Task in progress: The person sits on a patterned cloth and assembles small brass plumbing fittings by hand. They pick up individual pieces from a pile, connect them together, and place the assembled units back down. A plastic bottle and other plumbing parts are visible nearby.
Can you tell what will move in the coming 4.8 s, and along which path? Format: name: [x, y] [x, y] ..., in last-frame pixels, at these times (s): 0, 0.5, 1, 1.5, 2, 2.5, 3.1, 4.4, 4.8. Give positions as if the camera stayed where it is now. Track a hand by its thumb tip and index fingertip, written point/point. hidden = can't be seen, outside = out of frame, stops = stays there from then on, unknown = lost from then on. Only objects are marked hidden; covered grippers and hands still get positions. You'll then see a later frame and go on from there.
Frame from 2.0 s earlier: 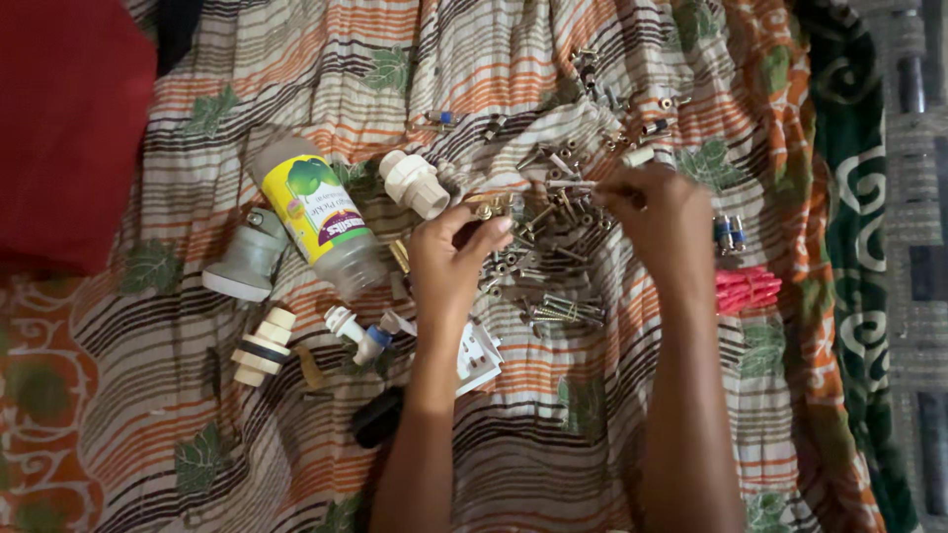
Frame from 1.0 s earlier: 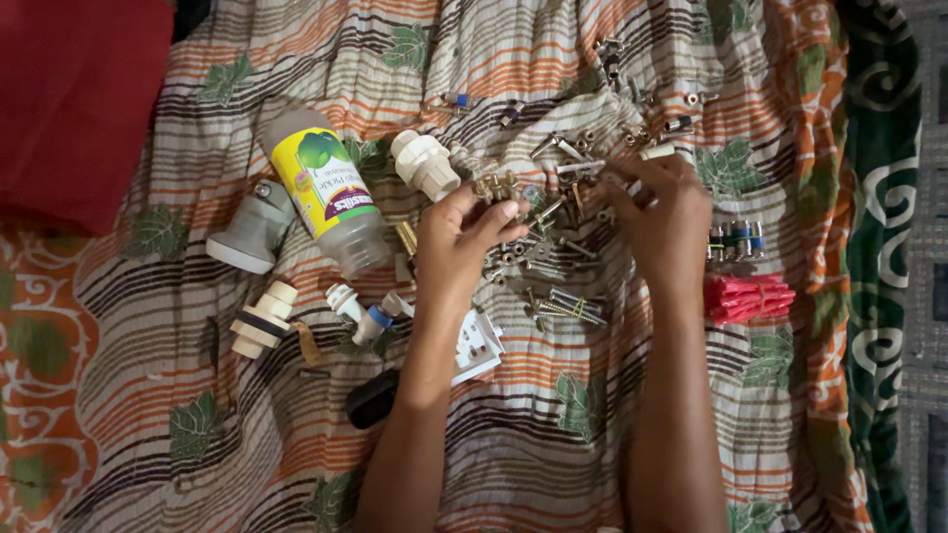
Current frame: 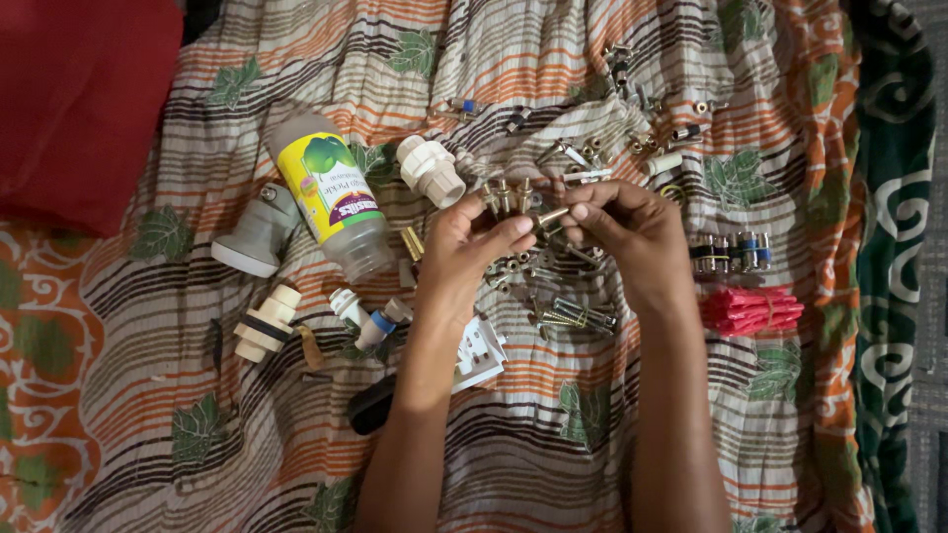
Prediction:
brass bolt: [554, 215] [548, 210] [552, 208] [548, 205] [546, 209] [546, 211] [544, 208] [533, 208] [536, 206]
small brass nut: hidden hidden hidden [570, 198] [569, 206] [571, 208] [567, 206] [551, 205] [554, 203]
left hand: [525, 220]/[521, 202] [519, 218]/[518, 198] [524, 215]/[524, 200] [522, 213]/[522, 200] [528, 217]/[512, 210] [527, 220]/[494, 235] [527, 212]/[503, 221] [510, 215]/[509, 198] [516, 213]/[516, 197]
right hand: [580, 207]/[573, 197] [646, 179]/[646, 155] [606, 210]/[615, 198] [587, 207]/[577, 183] [576, 211]/[571, 195] [584, 186]/[565, 222] [586, 176]/[559, 212] [658, 182]/[566, 204] [664, 172]/[563, 200]

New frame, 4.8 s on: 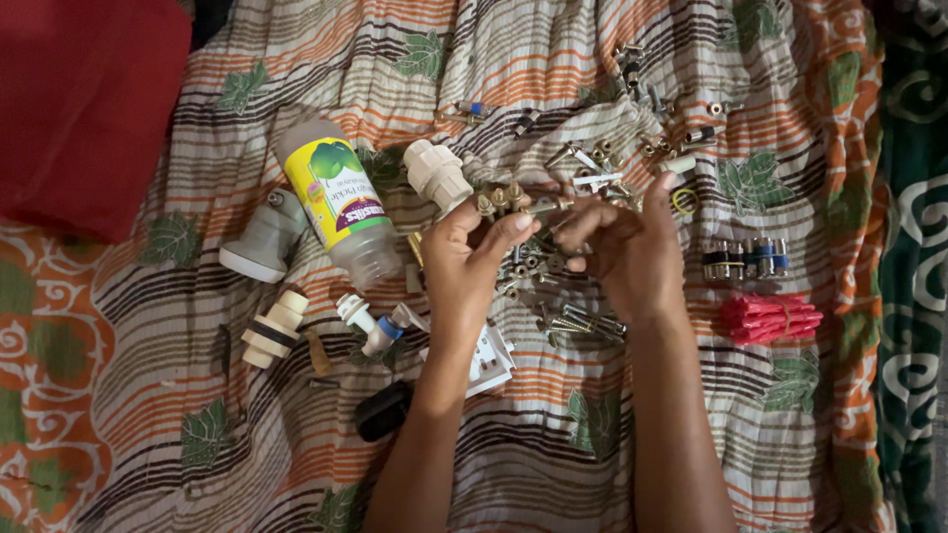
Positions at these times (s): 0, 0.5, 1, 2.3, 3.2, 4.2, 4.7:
bunch of brass bolts with nuts: [501, 198] [501, 199] [509, 203] [521, 206] [495, 205] [515, 211] [514, 209]
left hand: [525, 215]/[525, 199] [522, 216]/[522, 200] [530, 220]/[527, 201] [540, 223]/[531, 206] [528, 217]/[526, 200] [533, 228]/[526, 236] [532, 225]/[525, 217]
right hand: [678, 173]/[574, 201] [576, 208]/[559, 202] [589, 194]/[562, 209] [601, 185]/[584, 221] [568, 215]/[563, 212] [551, 225]/[553, 220] [545, 225]/[541, 212]

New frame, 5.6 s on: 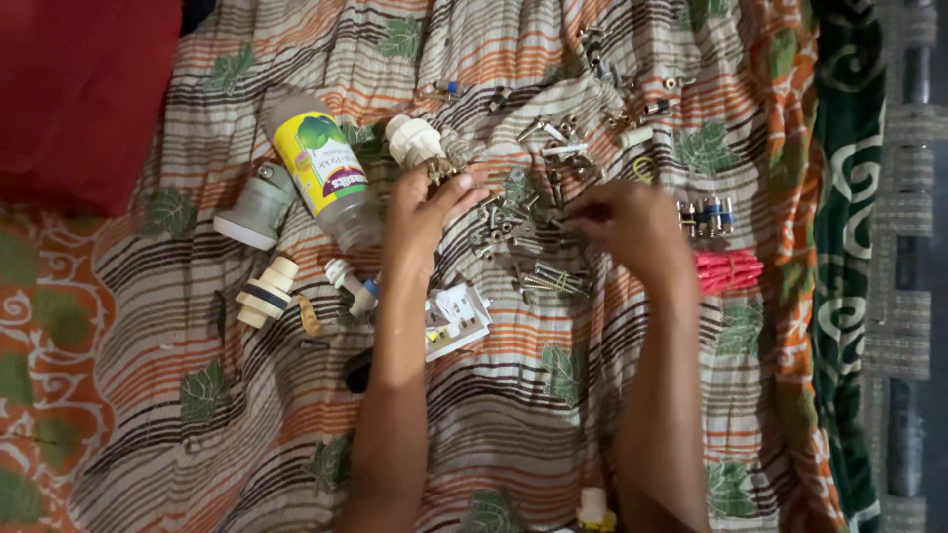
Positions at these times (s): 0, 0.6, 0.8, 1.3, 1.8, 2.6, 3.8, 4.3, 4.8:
bunch of brass bolts with nuts: [441, 170] [474, 186] [481, 187] [486, 188] [458, 180] [474, 185] [446, 192] [459, 192] [460, 194]
brass bolt with nut: [560, 222] [554, 179] [542, 178] [514, 183] hidden hidden hidden hidden hidden
brass bolt: hidden hidden hidden hidden [545, 229] [519, 191] [511, 186] [517, 189] [510, 192]
left hand: [464, 177]/[471, 169] [495, 201]/[499, 189] [500, 205]/[503, 186] [507, 205]/[508, 181] [490, 193]/[487, 187] [500, 207]/[496, 188] [482, 196]/[477, 183] [491, 196]/[485, 186] [493, 199]/[486, 182]
right hand: [572, 226]/[575, 208] [553, 198]/[565, 176] [544, 197]/[549, 167] [523, 200]/[523, 179] [555, 240]/[548, 219] [544, 197]/[539, 185] [544, 193]/[551, 162] [538, 196]/[546, 178] [546, 186]/[543, 185]

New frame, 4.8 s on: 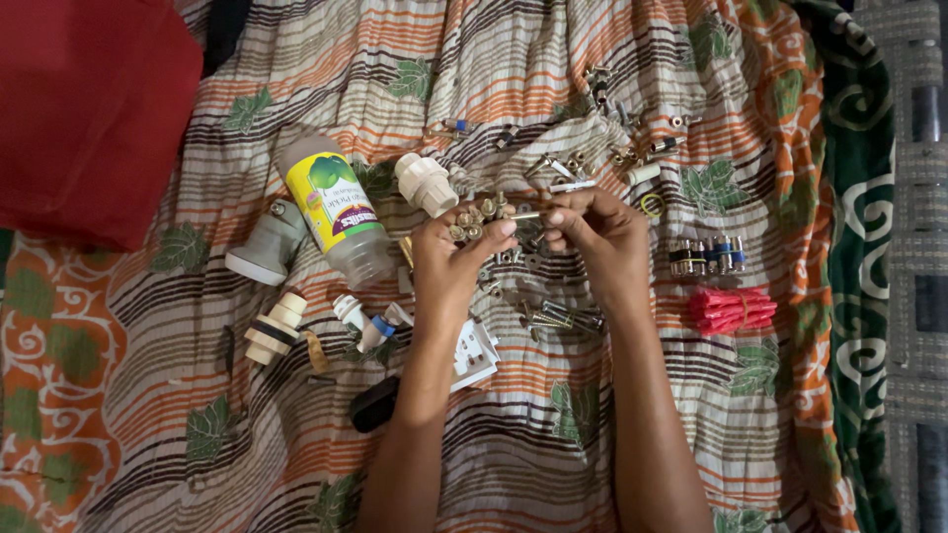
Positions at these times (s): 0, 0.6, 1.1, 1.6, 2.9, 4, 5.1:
bunch of brass bolts with nuts: [476, 218] [475, 216] [473, 213] [472, 216] [475, 214] [475, 213] [455, 204]
brass bolt: [524, 216] [530, 213] [530, 211] [526, 213] [528, 213] [522, 211] [509, 203]
small brass nut: [547, 215] [555, 210] [555, 211] [549, 212] [551, 211] [540, 210] [523, 203]
left hand: [507, 222]/[501, 206] [507, 221]/[502, 205] [504, 218]/[500, 206] [502, 219]/[499, 204] [505, 218]/[500, 205] [503, 216]/[500, 206] [489, 210]/[484, 199]
right hand: [559, 210]/[556, 209] [560, 205]/[557, 208] [637, 177]/[571, 225] [576, 205]/[565, 212] [571, 190]/[549, 222] [558, 208]/[552, 205] [517, 293]/[538, 278]

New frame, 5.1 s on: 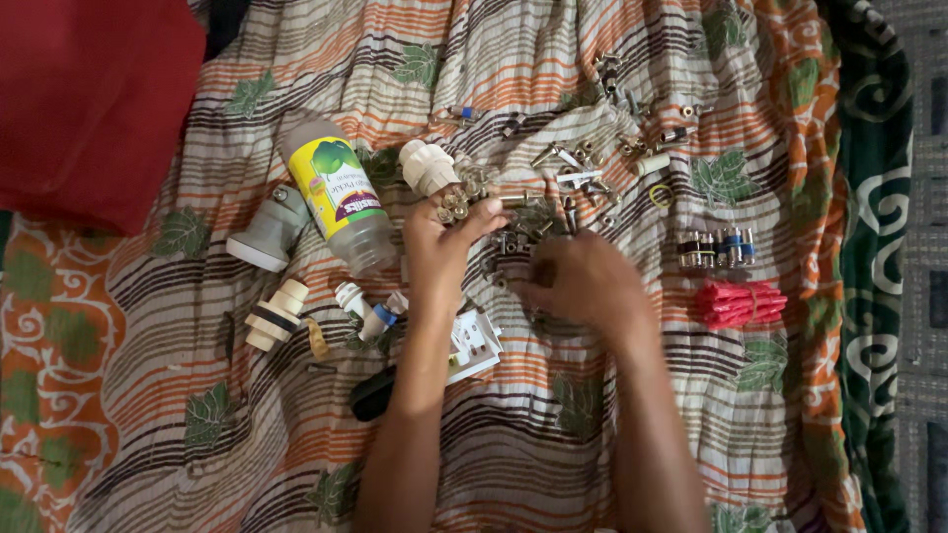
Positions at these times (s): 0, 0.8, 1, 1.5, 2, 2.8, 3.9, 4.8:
bunch of brass bolts with nuts: [458, 197] [463, 202] [463, 206] [442, 203] [452, 208] [489, 230] stops
brass bolt: hidden [526, 176] [512, 177] [481, 182] [495, 183] [533, 212] stops
small brass nut: hidden hidden hidden hidden hidden [563, 202] [545, 208] [544, 196]
left hand: [492, 203]/[486, 192] [493, 200]/[489, 185] [499, 203]/[487, 188] [477, 199]/[466, 188] [484, 210]/[464, 189] [517, 236]/[508, 213] stops
right hand: [519, 289]/[540, 273] [555, 200]/[554, 191] [530, 211]/[537, 197] [507, 227]/[516, 193] [503, 290]/[513, 266] [571, 209]/[570, 186] [557, 216]/[557, 198] [548, 213]/[575, 213]

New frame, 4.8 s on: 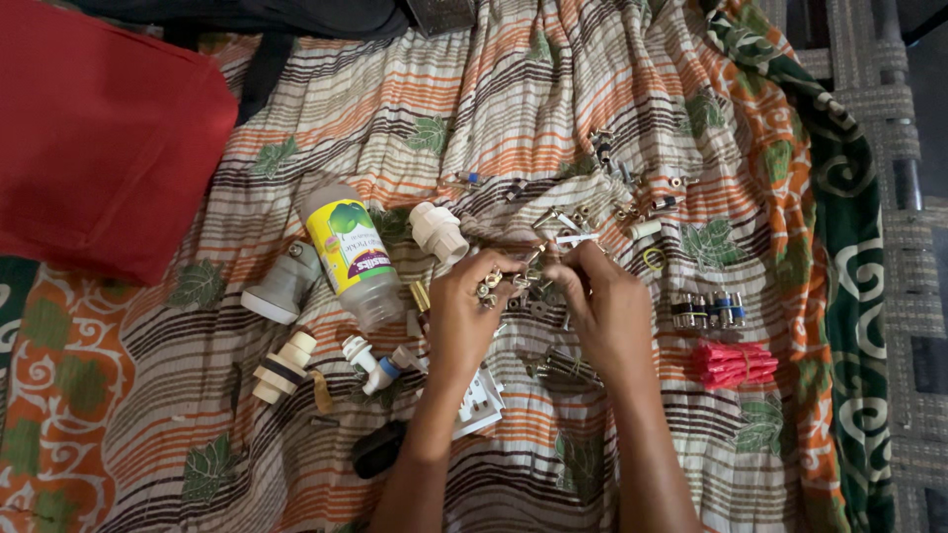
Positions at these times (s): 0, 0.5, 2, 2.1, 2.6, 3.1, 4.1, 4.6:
right hand: [547, 265]/[572, 265] [546, 260]/[565, 269] [555, 268]/[561, 265] [555, 269]/[564, 261] [552, 262]/[557, 265] [558, 258]/[562, 264] [547, 260]/[556, 269] [560, 249]/[562, 271]

